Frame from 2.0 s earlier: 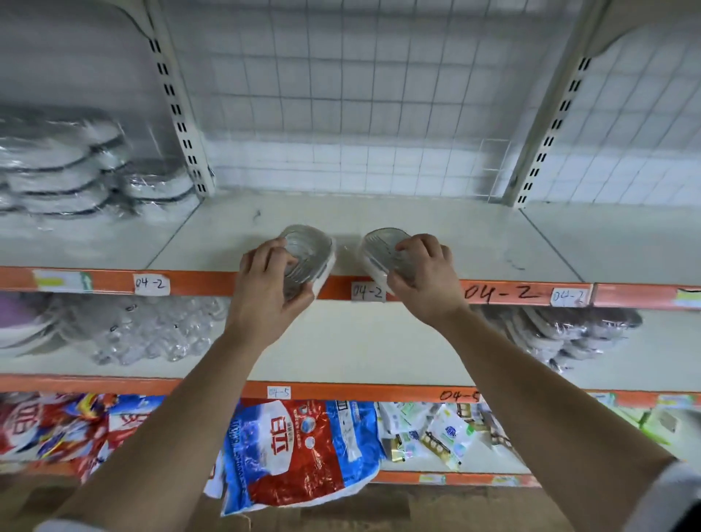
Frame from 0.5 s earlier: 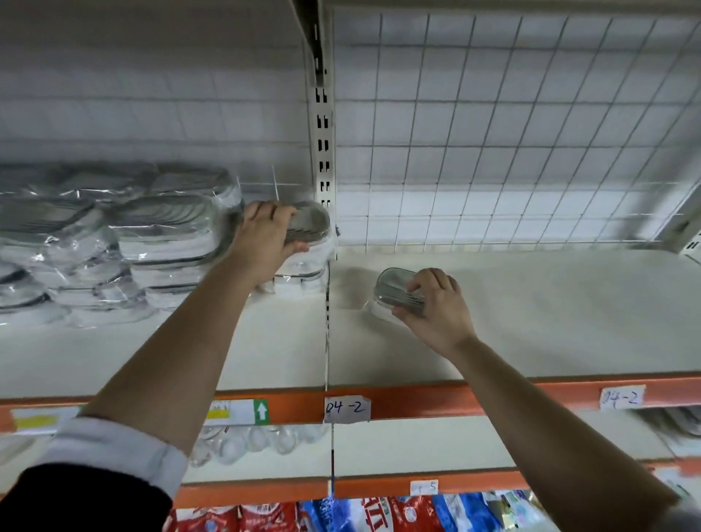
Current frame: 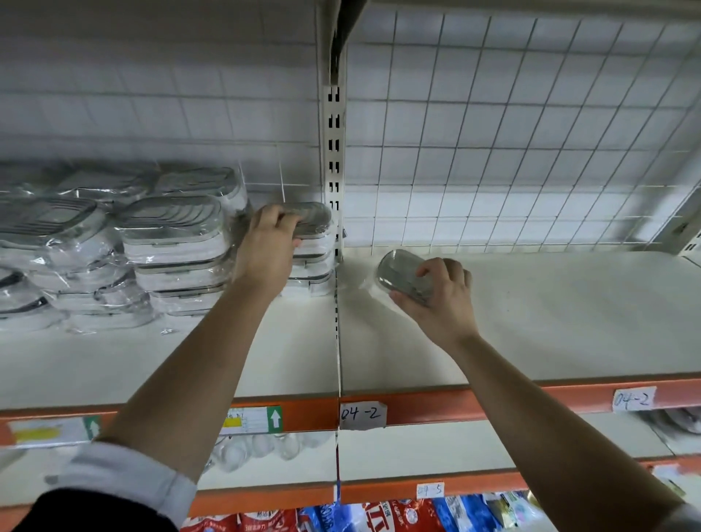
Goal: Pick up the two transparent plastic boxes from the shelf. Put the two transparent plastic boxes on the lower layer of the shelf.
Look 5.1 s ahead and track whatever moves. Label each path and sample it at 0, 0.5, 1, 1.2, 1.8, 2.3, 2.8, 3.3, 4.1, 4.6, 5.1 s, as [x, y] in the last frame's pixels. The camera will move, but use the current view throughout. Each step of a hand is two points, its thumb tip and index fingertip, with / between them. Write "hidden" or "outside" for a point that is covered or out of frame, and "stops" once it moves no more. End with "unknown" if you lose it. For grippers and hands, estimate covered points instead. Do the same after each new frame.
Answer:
clear plastic box with grey lid: [303, 228] [291, 237] stops
clear plastic box with grey lid: [407, 276] [304, 203] [282, 202] [286, 202] [292, 203] stops
left hand: [295, 238]/[295, 212] [281, 307]/[280, 296] [287, 310]/[289, 303] [296, 308]/[295, 300] [459, 319]/[455, 309] outside outside outside outside outside outside
right hand: [391, 295]/[416, 277] [293, 221]/[315, 190] [278, 203]/[288, 184] [309, 198]/[315, 180] [505, 302]/[499, 292] outside outside outside outside outside outside

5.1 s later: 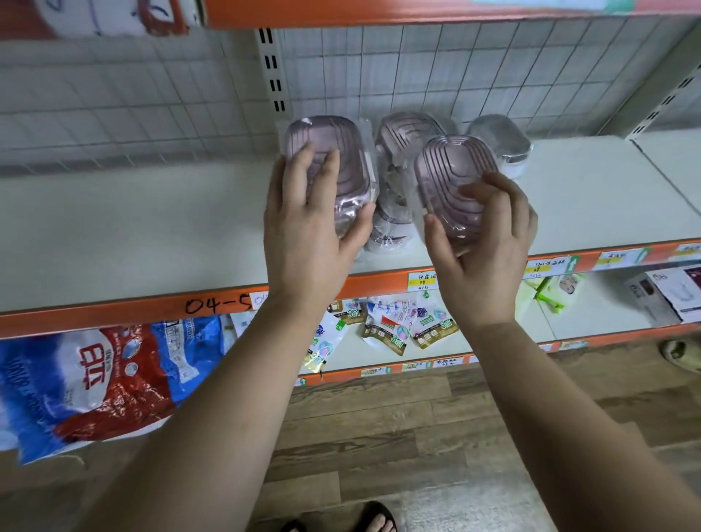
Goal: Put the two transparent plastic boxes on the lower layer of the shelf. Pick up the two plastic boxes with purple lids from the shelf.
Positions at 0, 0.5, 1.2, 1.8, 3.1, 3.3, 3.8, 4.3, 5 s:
plastic box with purple lid: [330, 170] [182, 283] hidden outside outside outside outside stops
plastic box with purple lid: [456, 189] [301, 306] hidden outside outside outside outside outside outside
left hand: [363, 200]/[326, 159] [223, 334]/[179, 266] unknown
right hand: [433, 217]/[460, 199] [324, 311]/[367, 280] unknown

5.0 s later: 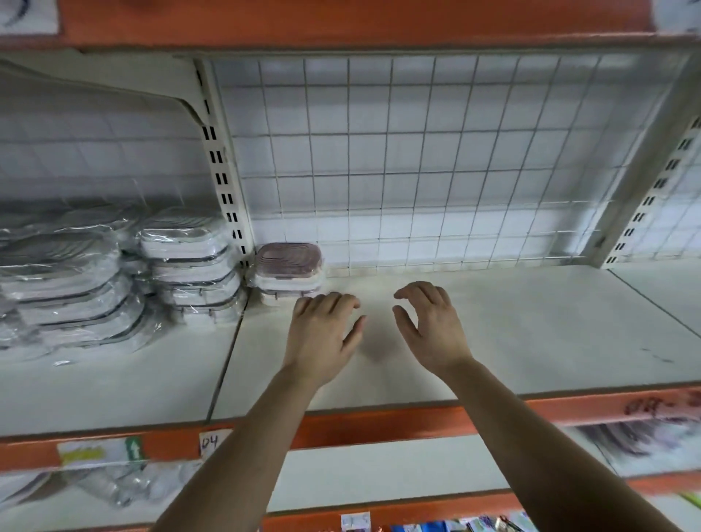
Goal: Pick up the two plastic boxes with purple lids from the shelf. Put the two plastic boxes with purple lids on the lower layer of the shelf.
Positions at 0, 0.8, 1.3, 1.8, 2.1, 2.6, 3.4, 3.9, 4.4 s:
plastic box with purple lid: hidden hidden [661, 402] [661, 402] [658, 397] [687, 414] outside outside [582, 441]
left hand: [360, 317]/[352, 312] outside/[696, 489] outside outside/[687, 417] outside/[654, 399] outside/[686, 424] outside outside [621, 486]/[571, 457]
right hand: [399, 307]/[397, 300] outside outside outside outside [700, 404]/outside outside outside outside

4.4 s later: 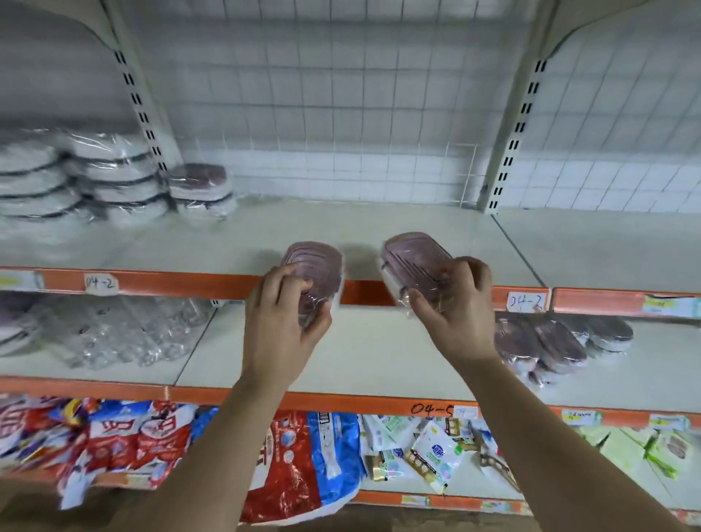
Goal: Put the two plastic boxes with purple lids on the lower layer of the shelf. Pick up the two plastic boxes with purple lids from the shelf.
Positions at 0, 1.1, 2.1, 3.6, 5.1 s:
plastic box with purple lid: [312, 277] [201, 186] [194, 167] stops
plastic box with purple lid: [418, 271] [278, 224] [233, 164] [188, 142] [188, 142]
left hand: [322, 302]/[305, 289] [195, 195]/[186, 179] [160, 173]/[163, 171] [337, 264]/[335, 262] [537, 357]/[512, 344]
right hand: [415, 294]/[435, 279] [260, 231]/[283, 224] [210, 171]/[239, 160] [394, 249]/[404, 242] [554, 349]/[558, 342]

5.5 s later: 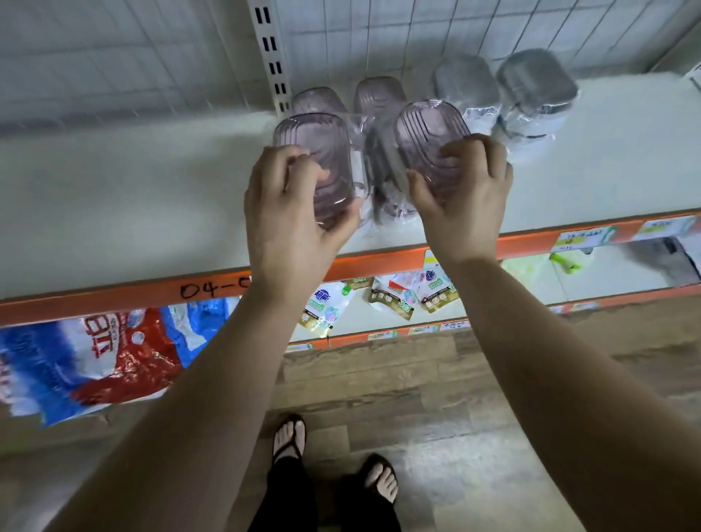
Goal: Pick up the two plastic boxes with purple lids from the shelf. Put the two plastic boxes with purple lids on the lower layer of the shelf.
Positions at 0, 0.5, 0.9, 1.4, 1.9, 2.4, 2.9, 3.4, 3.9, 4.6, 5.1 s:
plastic box with purple lid: [319, 165] [296, 290] outside hidden hidden outside outside outside stops
plastic box with purple lid: [432, 150] [480, 237] hidden hidden outside outside outside hidden hidden hidden hidden
left hand: [349, 199]/[316, 187] [347, 383]/[280, 355] unknown
right hand: [413, 175]/[439, 164] [465, 304]/[505, 267] unknown

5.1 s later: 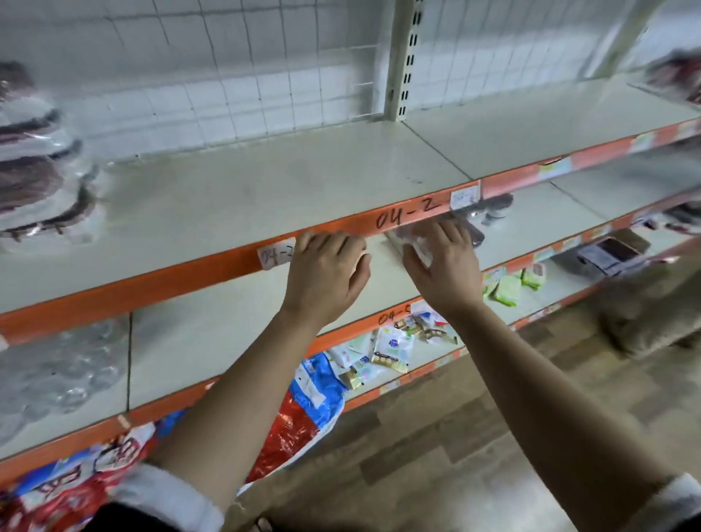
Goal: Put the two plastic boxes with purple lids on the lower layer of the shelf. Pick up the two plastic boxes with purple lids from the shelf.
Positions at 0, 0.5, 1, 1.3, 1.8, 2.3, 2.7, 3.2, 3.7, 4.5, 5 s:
plastic box with purple lid: [437, 245] [437, 245] [437, 245] [436, 241] [433, 247] [446, 262] [479, 271] [430, 228] [249, 224] [178, 197] [29, 140]
plastic box with purple lid: hidden [467, 232] [467, 232] [467, 232] [464, 233] [491, 245] [539, 247] [520, 196] [358, 197] [260, 178] [212, 183]
left hand: [361, 249]/[354, 252] [468, 278]/[452, 269] [458, 258]/[445, 250] [466, 249]/[443, 245] [449, 252]/[437, 250] [467, 270]/[453, 267] [512, 281]/[493, 276] [471, 238]/[449, 234] [270, 234]/[247, 216] [192, 206]/[151, 191] [50, 148]/outside
right hand: [412, 243]/[416, 235] [500, 268]/[499, 258] [486, 250]/[484, 244] [476, 241]/[475, 235] [459, 244]/[467, 234] [491, 256]/[493, 249] [546, 263]/[543, 253] [534, 216]/[524, 198] [369, 201]/[366, 184] [259, 189]/[271, 174] [208, 202]/[221, 175]

